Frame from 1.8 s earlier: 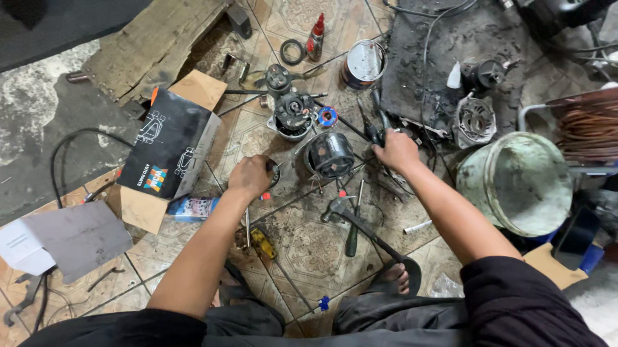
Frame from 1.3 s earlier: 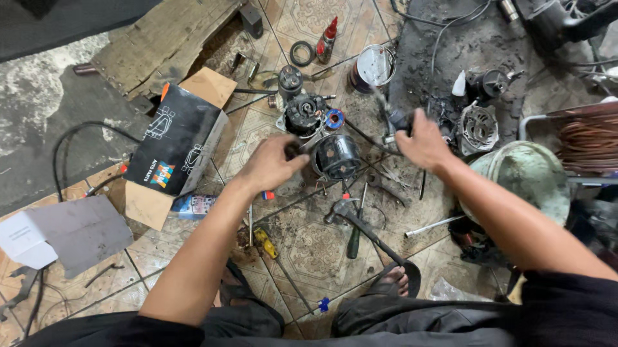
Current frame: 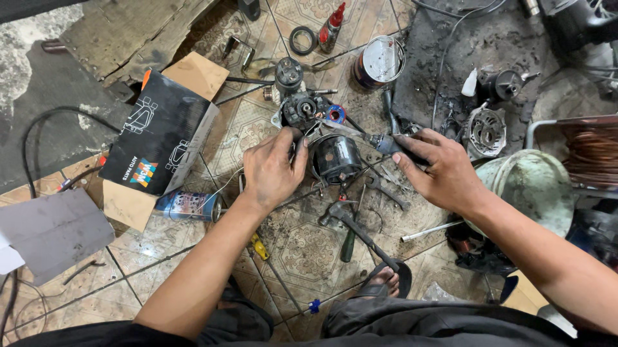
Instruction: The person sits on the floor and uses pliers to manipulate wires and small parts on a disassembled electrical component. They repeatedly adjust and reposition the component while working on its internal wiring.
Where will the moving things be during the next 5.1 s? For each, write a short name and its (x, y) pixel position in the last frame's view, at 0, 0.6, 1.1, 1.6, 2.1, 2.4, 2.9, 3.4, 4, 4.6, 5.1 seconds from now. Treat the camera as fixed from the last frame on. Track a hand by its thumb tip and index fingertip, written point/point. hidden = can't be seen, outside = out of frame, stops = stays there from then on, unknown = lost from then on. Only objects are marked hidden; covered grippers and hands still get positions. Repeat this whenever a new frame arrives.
small dark motor part with wire lead: (295, 141) (295, 139) (296, 138) (297, 137) (297, 137) (296, 136) (298, 123) (298, 122) (296, 123) (298, 124) (281, 125)
left hand: (306, 141)/(297, 138) (305, 140)/(296, 136) (305, 140)/(296, 136) (306, 140)/(297, 136) (306, 139)/(297, 136) (304, 138)/(297, 134) (307, 131)/(287, 95) (306, 129)/(285, 98) (309, 130)/(285, 98) (310, 133)/(286, 97) (291, 123)/(280, 107)

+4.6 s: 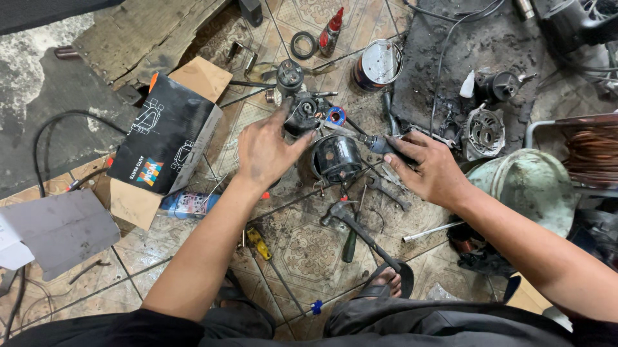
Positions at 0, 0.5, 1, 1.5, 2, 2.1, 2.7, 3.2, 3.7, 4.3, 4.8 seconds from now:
small dark motor part with wire lead: (298, 124) (282, 125) (273, 111) (271, 109) (292, 137) stops
left hand: (310, 133)/(287, 99) (292, 124)/(282, 108) (290, 104)/(285, 116) (286, 100)/(278, 112) (302, 136)/(294, 133) stops

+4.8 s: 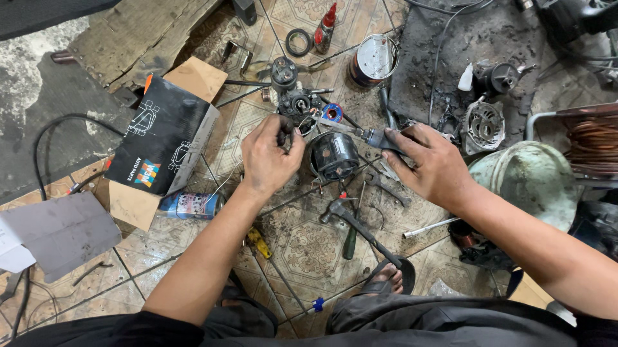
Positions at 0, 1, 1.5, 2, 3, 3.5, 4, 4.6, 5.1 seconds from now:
soldering iron with dark handle: (377, 139) (377, 140) (377, 138) (374, 139) (391, 121) (383, 113) (361, 111) (356, 120) (356, 120)
small dark motor part with wire lead: (285, 131) (283, 132) (287, 134) (288, 134) (277, 132) (290, 142) (296, 149) (293, 155) (297, 155)
left hand: (296, 131)/(287, 129) (294, 131)/(285, 129) (298, 132)/(289, 130) (299, 132)/(291, 130) (290, 129)/(283, 126) (302, 142)/(294, 138) (307, 149)/(298, 148) (304, 153)/(294, 152) (308, 155)/(297, 153)
right hand: (388, 157)/(389, 131) (388, 161)/(390, 131) (389, 158)/(391, 131) (386, 159)/(387, 133) (398, 143)/(405, 115) (384, 126)/(386, 118) (363, 123)/(366, 116) (350, 179)/(350, 168) (348, 175)/(354, 159)

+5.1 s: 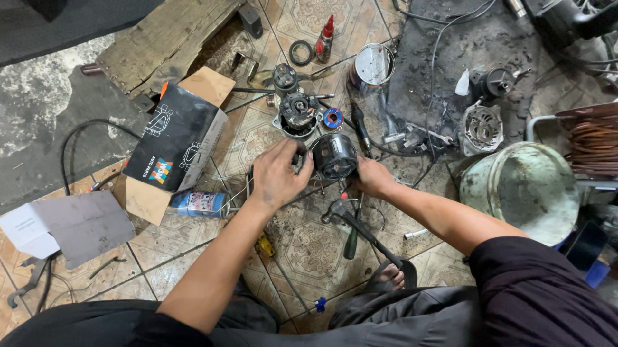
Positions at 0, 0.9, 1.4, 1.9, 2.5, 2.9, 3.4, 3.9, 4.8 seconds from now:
small dark motor part with wire lead: (299, 154) (301, 143) (272, 115) (271, 112) (264, 108) (267, 110) (272, 106) (245, 103) (276, 147)
left hand: (310, 154)/(299, 152) (311, 142)/(304, 138) (285, 113)/(281, 116) (283, 110)/(280, 113) (276, 105)/(275, 109) (279, 105)/(276, 110) (282, 104)/(280, 109) (260, 96)/(258, 97) (285, 151)/(280, 145)
right hand: (350, 179)/(356, 163) (349, 116)/(351, 102) (309, 116)/(311, 103) (308, 118)/(307, 105) (307, 122)/(309, 111) (305, 123)/(307, 109) (302, 125)/(303, 111) (356, 89)/(362, 72) (384, 156)/(381, 147)

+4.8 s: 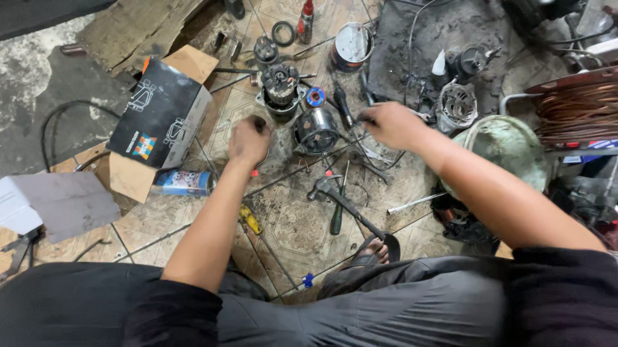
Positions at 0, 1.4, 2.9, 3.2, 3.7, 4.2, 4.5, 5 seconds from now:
soldering iron with dark handle: (341, 98) (387, 121) (385, 197) (367, 180) (363, 179) stops
small dark motor part with wire lead: (259, 123) hidden (297, 179) (299, 165) (302, 167) (306, 172) stops
left hand: (267, 127)/(262, 122) (222, 139)/(214, 123) (303, 182)/(300, 179) (305, 168)/(302, 163) (310, 169)/(306, 162) (313, 173)/(310, 167) stops
right hand: (362, 127)/(360, 120) (396, 139)/(393, 127) (393, 209)/(393, 194) (372, 192)/(374, 177) (369, 190)/(372, 178) stops

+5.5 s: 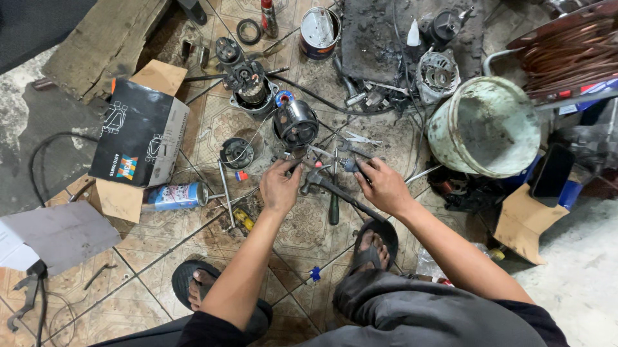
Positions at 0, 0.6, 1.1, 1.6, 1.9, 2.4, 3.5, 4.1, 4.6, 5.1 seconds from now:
small dark motor part with wire lead: (293, 167) (295, 167) (289, 172) (296, 165) (297, 160) (290, 161) (283, 159) (277, 167) (288, 166) (292, 166)
left hand: (301, 166)/(298, 160) (302, 168)/(299, 162) (296, 168)/(293, 167) (308, 166)/(301, 161) (311, 160)/(306, 158) (300, 161)/(297, 155) (292, 159)/(280, 161) (291, 168)/(282, 165) (300, 164)/(296, 159) (307, 163)/(306, 157)

